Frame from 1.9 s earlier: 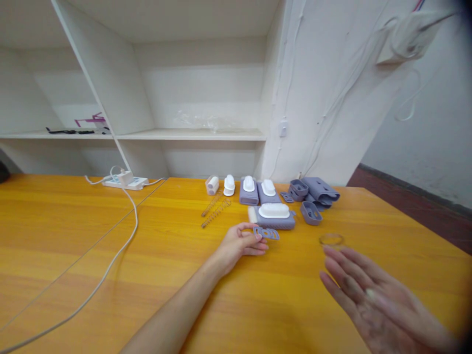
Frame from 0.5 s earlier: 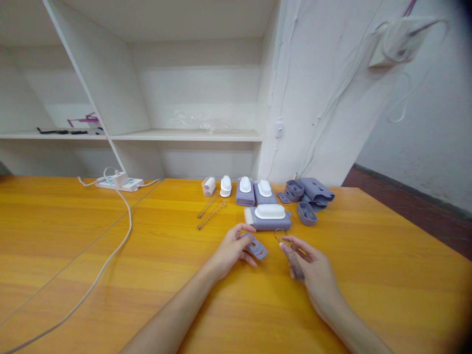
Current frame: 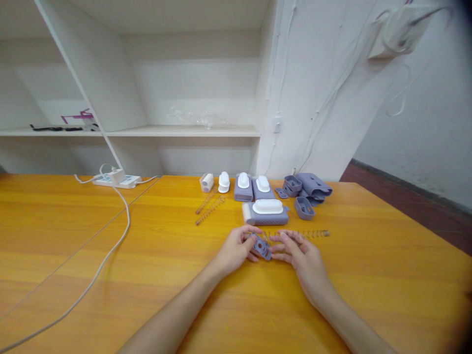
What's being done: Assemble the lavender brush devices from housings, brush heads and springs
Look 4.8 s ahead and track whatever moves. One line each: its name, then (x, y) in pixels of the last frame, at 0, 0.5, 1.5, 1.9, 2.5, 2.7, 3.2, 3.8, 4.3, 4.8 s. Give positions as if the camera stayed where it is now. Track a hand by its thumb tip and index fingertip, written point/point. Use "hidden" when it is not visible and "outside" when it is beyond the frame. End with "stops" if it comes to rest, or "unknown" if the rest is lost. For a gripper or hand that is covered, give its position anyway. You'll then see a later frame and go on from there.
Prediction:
long metal coil spring: (296, 235) (294, 236) (296, 252) (297, 251) (298, 250) (299, 250) (301, 244) (295, 243) stops
left hand: (263, 235)/(262, 233) (262, 236)/(256, 225) (266, 242)/(264, 233) (268, 249)/(264, 232) (266, 244)/(262, 229) (265, 244)/(261, 229) (268, 246)/(261, 232) stops
right hand: (282, 235)/(279, 234) (278, 237)/(278, 235) (268, 251)/(268, 239) (269, 247)/(268, 236) (268, 248)/(271, 242) (268, 248)/(271, 245) (271, 246)/(271, 239) (269, 247)/(269, 245) (268, 247)/(267, 244) (268, 247)/(265, 244)

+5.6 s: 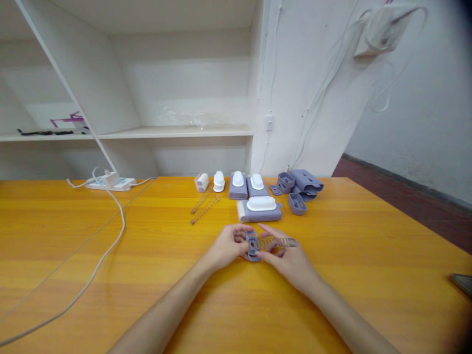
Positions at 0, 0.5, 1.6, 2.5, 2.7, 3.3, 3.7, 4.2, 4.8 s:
right hand: (260, 251)/(258, 230) (259, 250)/(258, 242) (261, 251)/(258, 242) (263, 243)/(259, 236) stops

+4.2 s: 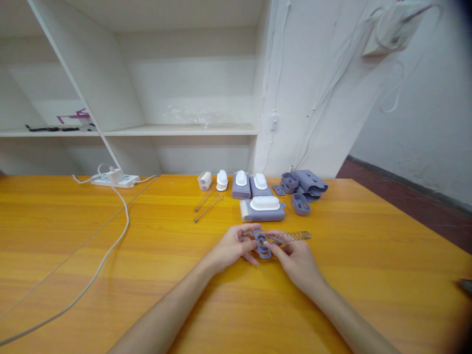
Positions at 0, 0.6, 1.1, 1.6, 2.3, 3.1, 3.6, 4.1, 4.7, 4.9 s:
lavender slotted plastic plate: (262, 244) (263, 244) (262, 243) (262, 244) (263, 244) (262, 244) (260, 246) (262, 250) (261, 252) (260, 254)
left hand: (264, 244)/(262, 227) (264, 245)/(263, 227) (263, 245)/(262, 226) (262, 244)/(262, 226) (262, 245)/(262, 226) (261, 245)/(262, 227) (261, 246)/(262, 229) (264, 247)/(266, 234) (262, 254)/(269, 238) (261, 256)/(270, 241)
right hand: (268, 242)/(263, 235) (268, 243)/(262, 235) (268, 243)/(263, 236) (267, 243)/(263, 235) (267, 242)/(263, 235) (267, 242)/(263, 235) (265, 248)/(263, 239) stops

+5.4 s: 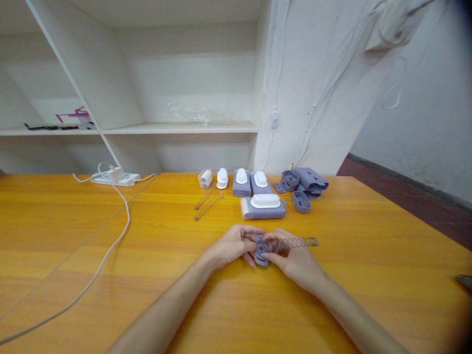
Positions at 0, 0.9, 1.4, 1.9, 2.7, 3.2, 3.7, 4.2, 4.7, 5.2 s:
long metal coil spring: (290, 243) (263, 232) (264, 226) (274, 231) (274, 233) (275, 249) (273, 241) (264, 223) (269, 217) (275, 220)
left hand: (261, 251)/(269, 235) (263, 245)/(266, 228) (263, 245)/(267, 232) (264, 248)/(269, 235) (261, 251)/(268, 237) (260, 247)/(266, 231) (260, 249)/(265, 232) (259, 243)/(265, 229) stops
right hand: (266, 252)/(263, 243) (269, 242)/(266, 236) (269, 245)/(266, 240) (266, 247)/(266, 242) (263, 248)/(260, 247) (265, 249)/(259, 242) (269, 246)/(265, 231) (271, 241)/(266, 229) stops

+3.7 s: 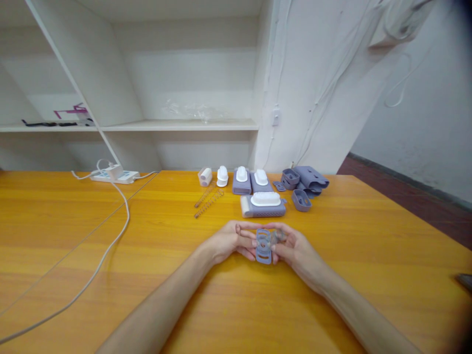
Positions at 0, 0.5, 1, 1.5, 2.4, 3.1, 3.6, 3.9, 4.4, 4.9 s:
lavender slotted plastic plate: (263, 246) (262, 243) (263, 241) stops
long metal coil spring: (274, 239) (264, 221) (269, 216) (275, 219) (269, 216) (285, 221) (271, 243) (260, 214) (275, 239) (272, 226)
left hand: (260, 247)/(265, 230) (259, 241)/(265, 227) (260, 240)/(263, 225) (260, 237)/(263, 225) (259, 238)/(263, 225) (259, 236)/(263, 223) (259, 237)/(260, 218) (258, 235)/(260, 220) (260, 237)/(260, 221) (261, 238)/(261, 221)

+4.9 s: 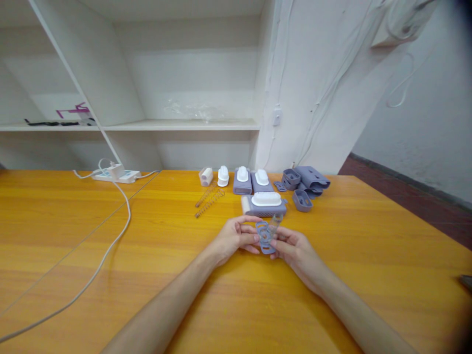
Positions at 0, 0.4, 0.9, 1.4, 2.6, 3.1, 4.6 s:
long metal coil spring: (273, 226) (269, 222) (273, 216) (269, 206) (268, 212) (267, 208) (260, 215)

